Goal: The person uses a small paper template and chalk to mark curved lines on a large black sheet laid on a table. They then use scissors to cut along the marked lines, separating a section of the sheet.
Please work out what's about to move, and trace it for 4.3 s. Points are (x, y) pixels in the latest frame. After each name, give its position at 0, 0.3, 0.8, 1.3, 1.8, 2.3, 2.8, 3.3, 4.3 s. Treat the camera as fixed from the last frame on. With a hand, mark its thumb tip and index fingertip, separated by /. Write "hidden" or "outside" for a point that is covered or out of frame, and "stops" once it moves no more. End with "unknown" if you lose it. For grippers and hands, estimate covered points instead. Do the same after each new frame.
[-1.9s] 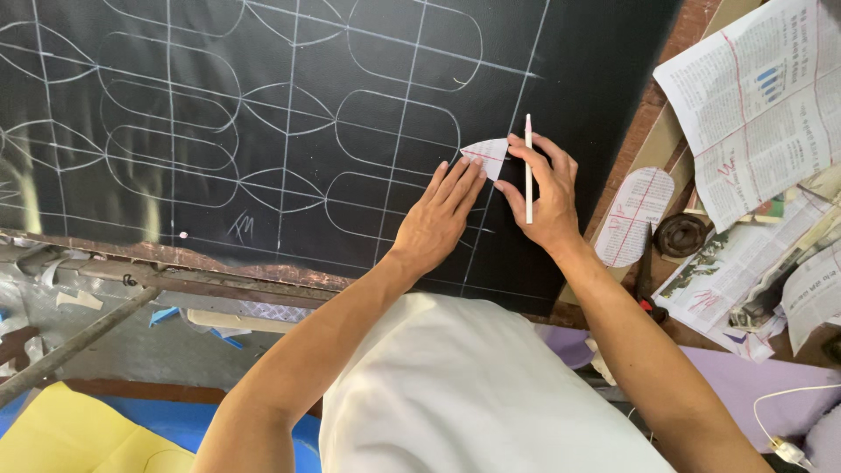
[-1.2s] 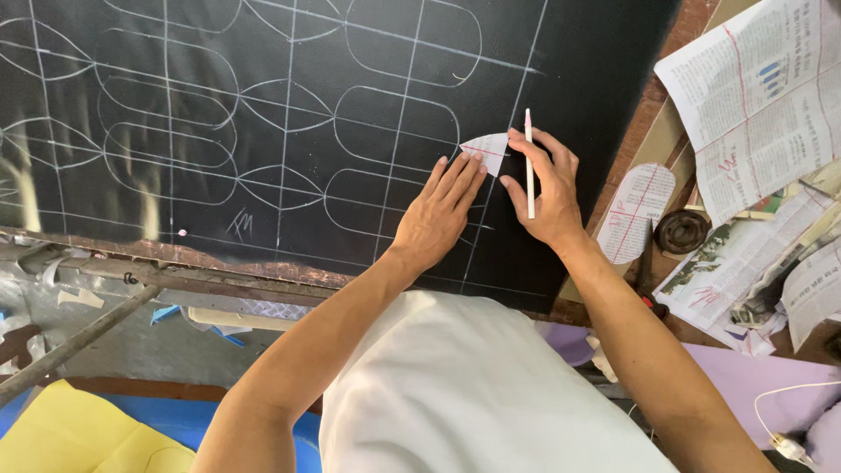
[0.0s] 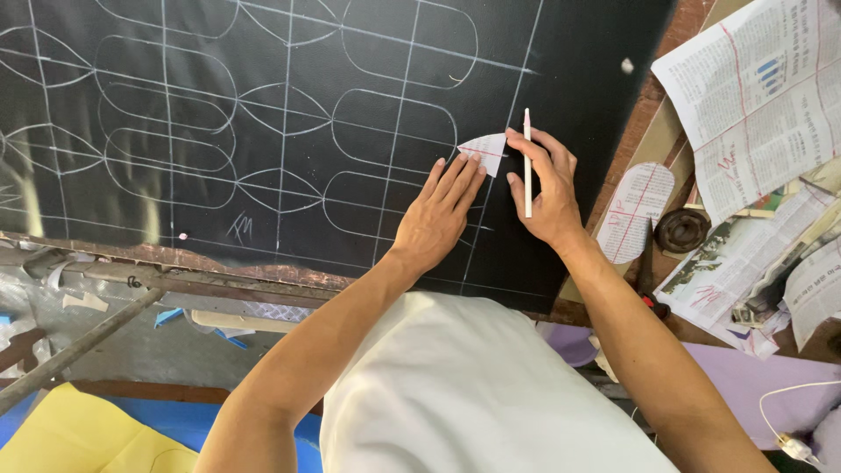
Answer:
white chalk pencil: (527, 163) (527, 162) (554, 135) (513, 129) (527, 132) (522, 154) (523, 156) (566, 132) (498, 112)
right hand: (508, 178)/(509, 141) (508, 178)/(508, 141) (538, 127)/(524, 117) (485, 139)/(482, 135) (500, 146)/(498, 125) (491, 176)/(499, 145) (494, 176)/(502, 146) (552, 123)/(534, 116) (470, 125)/(471, 128)

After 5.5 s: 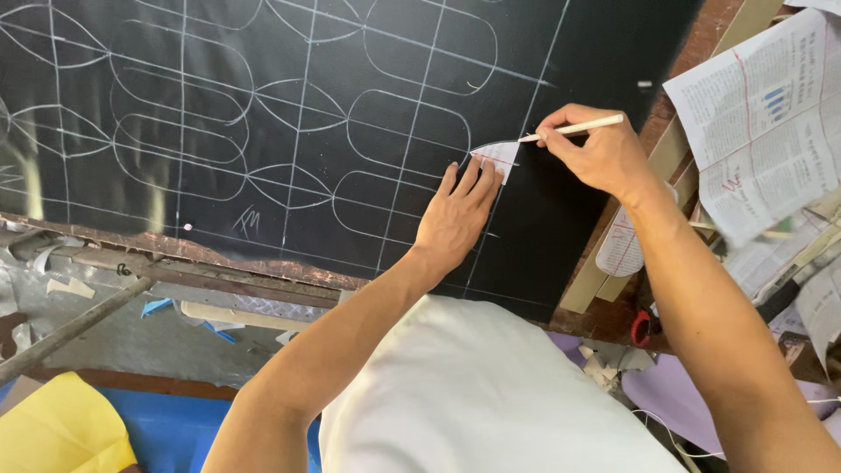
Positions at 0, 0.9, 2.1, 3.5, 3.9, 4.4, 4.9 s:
small pointed paper template: (498, 159) (504, 163) (503, 167) (508, 160) (504, 168) (502, 157) (531, 82)
white chalk pencil: (572, 129) (513, 210) (546, 218) (509, 205) (547, 221) (539, 167) (572, 92)
left hand: (476, 210)/(497, 167) (483, 155)/(503, 146) (489, 151)/(503, 143) (486, 155)/(499, 148) (493, 150)/(505, 145) (484, 203)/(498, 173) (502, 132)/(520, 93)
right hand: (545, 133)/(544, 133) (498, 197)/(495, 172) (531, 213)/(523, 191) (489, 189)/(488, 169) (534, 215)/(531, 192) (504, 183)/(519, 149) (529, 104)/(553, 60)

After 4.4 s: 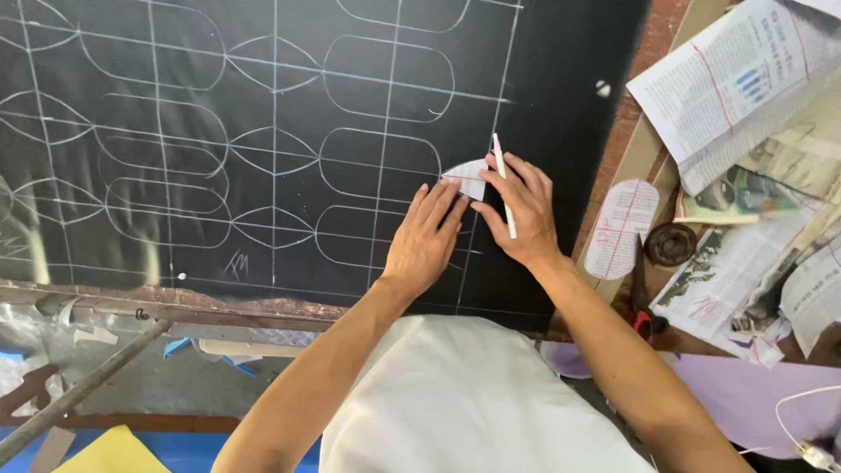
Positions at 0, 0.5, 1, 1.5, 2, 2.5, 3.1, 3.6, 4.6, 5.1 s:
small pointed paper template: (468, 179) (485, 106) (484, 96) (486, 95) (486, 95) (487, 92) (487, 93) (486, 93) stops
white chalk pencil: (505, 185) (524, 111) (523, 101) (528, 100) (529, 100) (532, 94) (531, 94) (552, 84) (505, 58) (498, 54)
left hand: (456, 226)/(465, 195) (466, 154)/(477, 116) (467, 146)/(478, 106) (464, 149)/(477, 107) (469, 149)/(479, 105) (470, 148)/(479, 103) (470, 148)/(479, 103) (469, 149)/(480, 102) (464, 153)/(486, 103) (468, 157)/(485, 106)
right hand: (474, 204)/(483, 170) (485, 127)/(500, 84) (483, 116)/(499, 70) (487, 115)/(504, 67) (489, 123)/(503, 72) (491, 118)/(504, 67) (489, 120)/(503, 66) (522, 88)/(528, 49) (470, 62)/(471, 66) (467, 66)/(471, 61)

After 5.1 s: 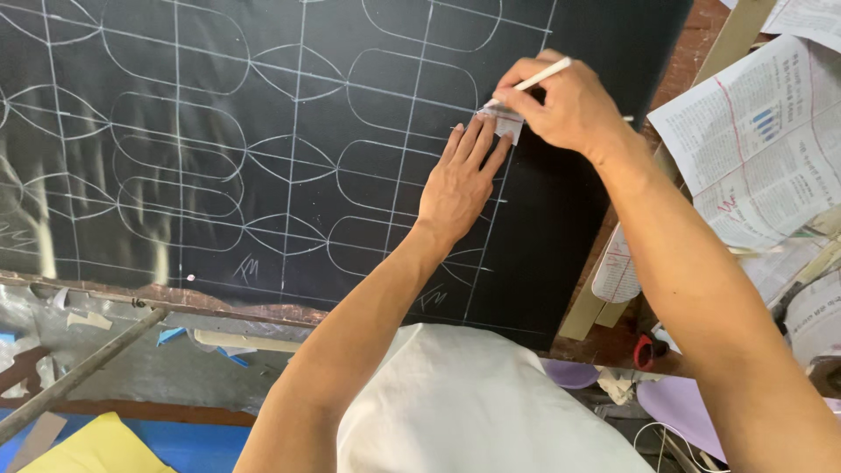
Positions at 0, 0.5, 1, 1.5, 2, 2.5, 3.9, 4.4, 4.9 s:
white chalk pencil: (528, 83) (585, 84) (549, 87) (528, 98) (561, 178) (537, 171) (557, 180) (537, 175) (544, 109)
left hand: (487, 177)/(508, 129) (485, 176)/(507, 129) (487, 176)/(507, 130) (485, 175)/(507, 129) (499, 118)/(505, 119) (503, 106)/(525, 94) (505, 101)/(521, 94) (501, 110)/(515, 104) (437, 101)/(418, 47)
right hand: (496, 92)/(500, 87) (548, 88)/(551, 87) (512, 95)/(514, 91) (497, 108)/(494, 102) (548, 170)/(543, 155) (523, 165)/(522, 146) (540, 173)/(538, 157) (515, 174)/(514, 155) (513, 135)/(526, 100)

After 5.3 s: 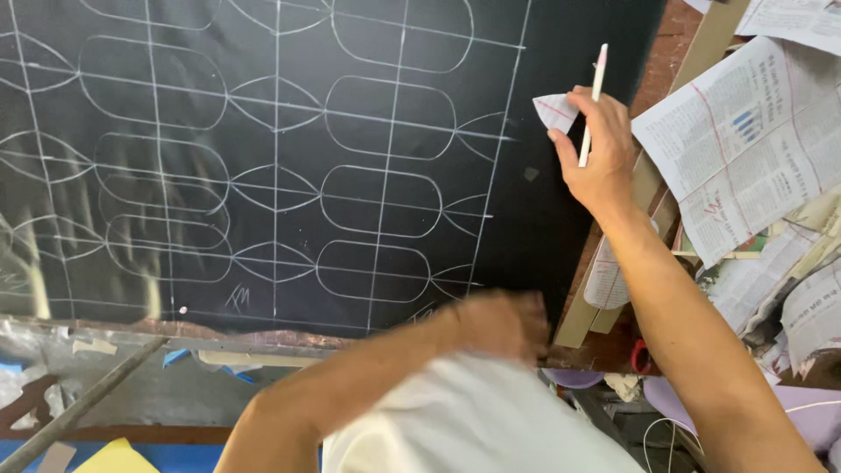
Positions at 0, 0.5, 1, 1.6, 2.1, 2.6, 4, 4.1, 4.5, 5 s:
small pointed paper template: (556, 112) (513, 63) (502, 42) (501, 43) (507, 41) stops
white chalk pencil: (593, 106) (550, 61) (535, 35) (536, 35) (548, 28) (549, 30) (577, 11) (586, 8) (585, 12) (552, 32)
left hand: (533, 348)/(539, 334) (488, 123)/(494, 77) (495, 106)/(502, 54) (494, 106)/(495, 51) (495, 107)/(496, 50) (495, 109)/(495, 52) (489, 97)/(519, 36) (487, 98)/(519, 36) stops
right hand: (555, 135)/(574, 99) (515, 89)/(526, 40) (503, 67)/(507, 12) (501, 71)/(504, 11) (512, 69)/outside (510, 70)/outside (535, 25)/outside (555, 5)/outside (558, 6)/outside (515, 69)/(527, 4)

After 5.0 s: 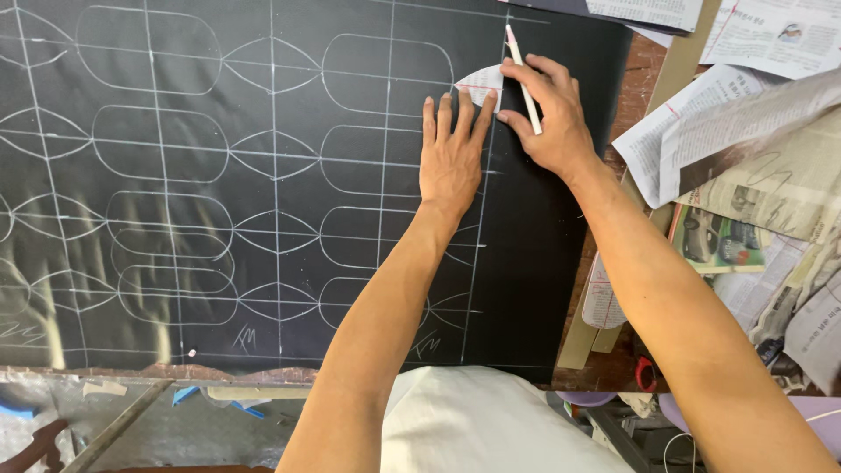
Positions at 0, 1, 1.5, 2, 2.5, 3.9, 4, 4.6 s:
white chalk pencil: (523, 80) (525, 78) (515, 49) (495, 55) (546, 38) (501, 39) (529, 30) (534, 138)
left hand: (468, 142)/(495, 81) (464, 140)/(496, 81) (469, 141)/(493, 81) (469, 140)/(489, 82) (469, 141)/(489, 82) (468, 139)/(489, 80) (467, 137)/(489, 80) (478, 86)/(498, 81)
right hand: (493, 113)/(497, 58) (502, 107)/(498, 57) (495, 34)/(478, 34) (472, 50)/(465, 56) (520, 29)/(514, 38) (475, 35)/(469, 43) (502, 26)/(496, 31) (524, 138)/(519, 118)

